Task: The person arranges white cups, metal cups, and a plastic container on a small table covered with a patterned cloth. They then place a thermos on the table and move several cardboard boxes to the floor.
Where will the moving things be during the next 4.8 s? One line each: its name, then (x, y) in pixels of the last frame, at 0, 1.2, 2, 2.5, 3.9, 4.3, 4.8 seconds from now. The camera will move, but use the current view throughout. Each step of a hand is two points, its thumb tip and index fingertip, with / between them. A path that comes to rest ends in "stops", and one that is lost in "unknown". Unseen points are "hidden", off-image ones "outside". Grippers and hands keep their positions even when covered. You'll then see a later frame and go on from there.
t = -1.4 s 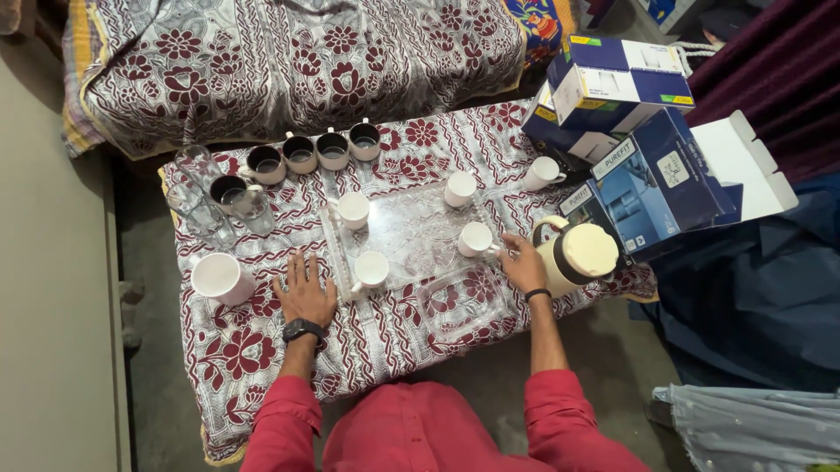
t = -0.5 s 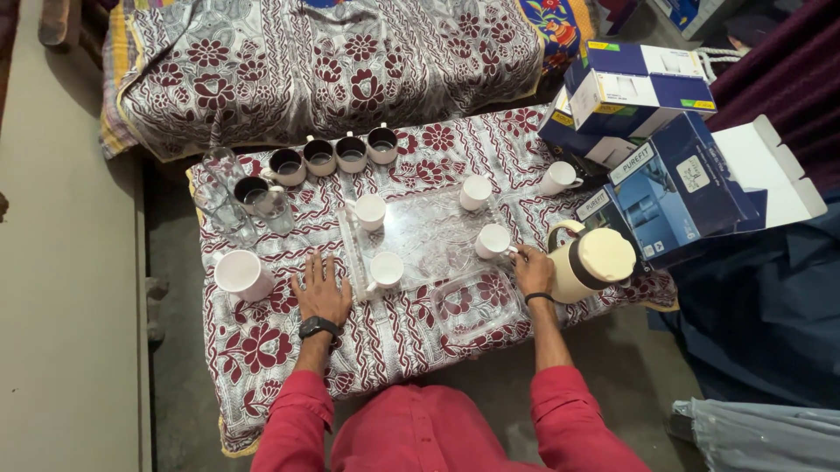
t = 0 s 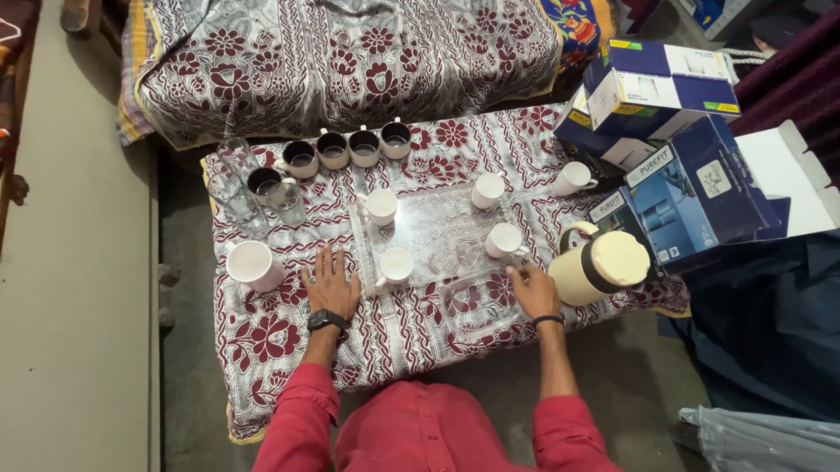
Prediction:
clear plastic container: (483, 303) (471, 241) (442, 231) (445, 226) (446, 227) (446, 227) (447, 211)
right hand: (510, 268)/(519, 271) (461, 202)/(462, 206) (431, 201)/(429, 200) (445, 215)/(436, 199) (447, 266)/(440, 255) (444, 263)/(440, 257) (453, 247)/(443, 238)

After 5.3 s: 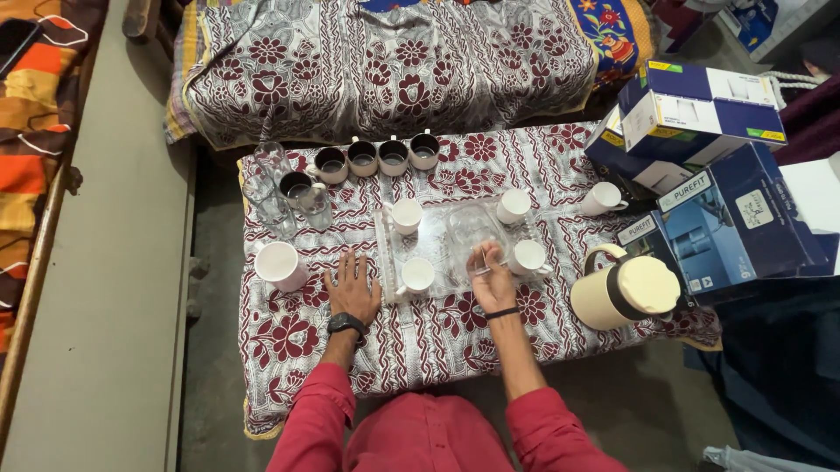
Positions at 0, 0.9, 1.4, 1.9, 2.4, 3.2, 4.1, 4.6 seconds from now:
left hand: (374, 281)/(360, 253) (374, 282)/(360, 254) (373, 281)/(360, 253) (372, 282)/(359, 253) (372, 281)/(359, 253) (370, 284)/(366, 258) (375, 279)/(377, 259) (381, 277)/(381, 257)
right hand: (496, 250)/(493, 246) (488, 261)/(475, 259) (491, 283)/(479, 284) (491, 292)/(476, 296) (488, 289)/(474, 295) (514, 278)/(508, 287) (511, 280)/(510, 286) (514, 275)/(516, 284)

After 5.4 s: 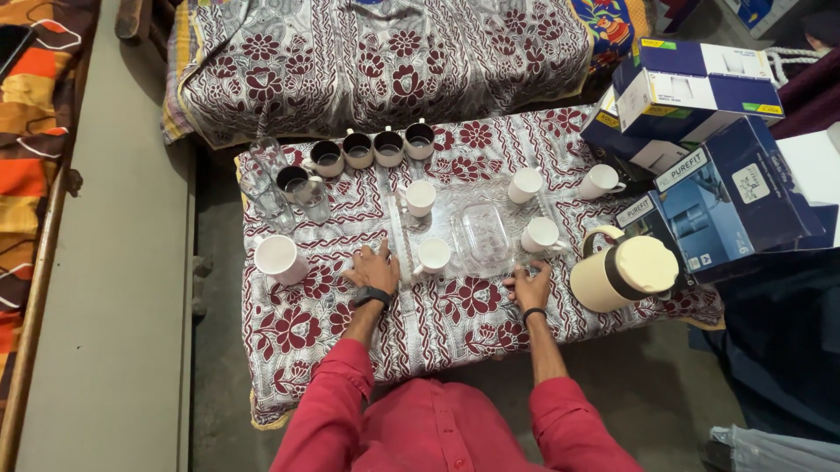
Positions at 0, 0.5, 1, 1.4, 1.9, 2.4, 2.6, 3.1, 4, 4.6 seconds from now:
cream thermos jug: (623, 271) (623, 271) (623, 271) (623, 271) (618, 274) (626, 256) (591, 237) (405, 224) (370, 224) (365, 231)
left hand: (395, 260)/(385, 241) (396, 260)/(394, 239) (407, 283)/(393, 240) (398, 265)/(393, 239) (395, 262)/(395, 242) (385, 260)/(389, 242) (380, 250)/(376, 231) (404, 279)/(345, 243) (375, 271)/(340, 225) (371, 272)/(342, 227)
right hand: (517, 266)/(532, 263) (516, 268)/(543, 261) (515, 270)/(540, 262) (579, 257)/(584, 255) (600, 264)/(673, 241) (609, 248)/(697, 219) (575, 237)/(655, 200) (389, 224)/(437, 169) (404, 227)/(387, 201) (395, 247)/(389, 219)

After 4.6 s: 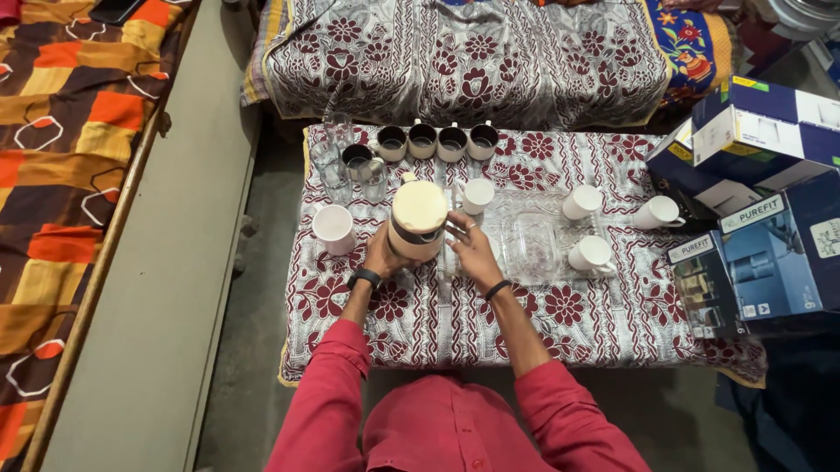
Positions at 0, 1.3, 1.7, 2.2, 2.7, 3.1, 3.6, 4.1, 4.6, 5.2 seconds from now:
left hand: (421, 262)/(401, 213) (417, 266)/(402, 217) (426, 263)/(400, 210) (425, 266)/(394, 207) (419, 258)/(392, 201) (415, 255)/(396, 196) (411, 249)/(396, 187) (407, 249)/(396, 187) (405, 250)/(375, 201) (434, 287)/(419, 263)
right hand: (452, 242)/(450, 214) (483, 243)/(480, 226) (532, 263)/(529, 255) (519, 305)/(516, 300) (521, 302)/(520, 303) (517, 302)/(516, 304) (517, 301)/(518, 306) (516, 301)/(515, 306) (513, 301)/(514, 305) (492, 303)/(505, 293)

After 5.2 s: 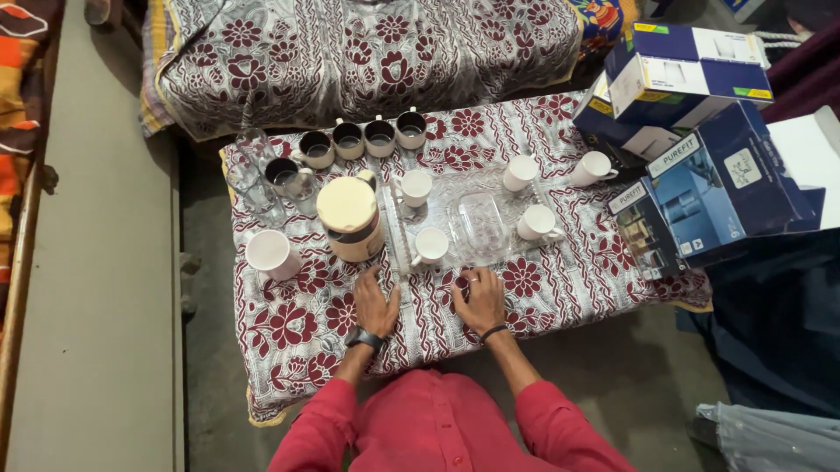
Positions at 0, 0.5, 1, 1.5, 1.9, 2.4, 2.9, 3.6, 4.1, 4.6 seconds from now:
left hand: (395, 286)/(374, 266) (381, 285)/(362, 265) (378, 283)/(373, 270) (377, 280)/(371, 270) (379, 283)/(373, 272) (382, 278)/(375, 270) (381, 277)/(372, 266) (380, 278)/(372, 266) (338, 265)/(326, 253) (304, 251)/(252, 232)
right hand: (454, 288)/(465, 276) (456, 287)/(468, 272) (459, 286)/(468, 271) (459, 284)/(466, 273) (466, 247)/(467, 242) (423, 167)/(422, 161) (386, 171)/(384, 165) (402, 281)/(397, 276) (410, 304)/(409, 301) (409, 304)/(409, 301)

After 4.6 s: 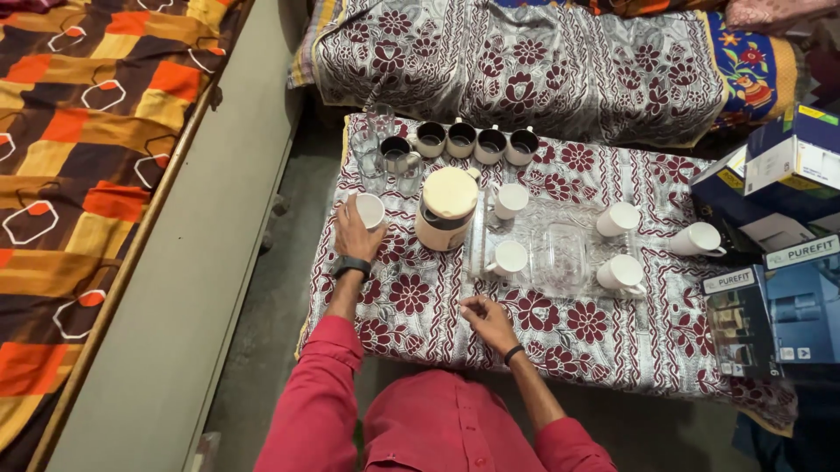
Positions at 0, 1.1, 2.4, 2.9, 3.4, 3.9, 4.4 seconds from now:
large pinkish-white mug: (366, 214) (399, 239) stops
clear drinking glass: (371, 173) (370, 166) (380, 282) stops
clear drinking glass: (409, 174) (409, 174) (409, 174) (409, 174) (409, 174) (408, 179) (392, 175)
left hand: (387, 225)/(351, 192) (381, 185)/(374, 169) (375, 298)/(372, 291) (378, 299)/(373, 256) (403, 200)/(404, 174) (403, 190)/(401, 180) (386, 193)/(384, 185)

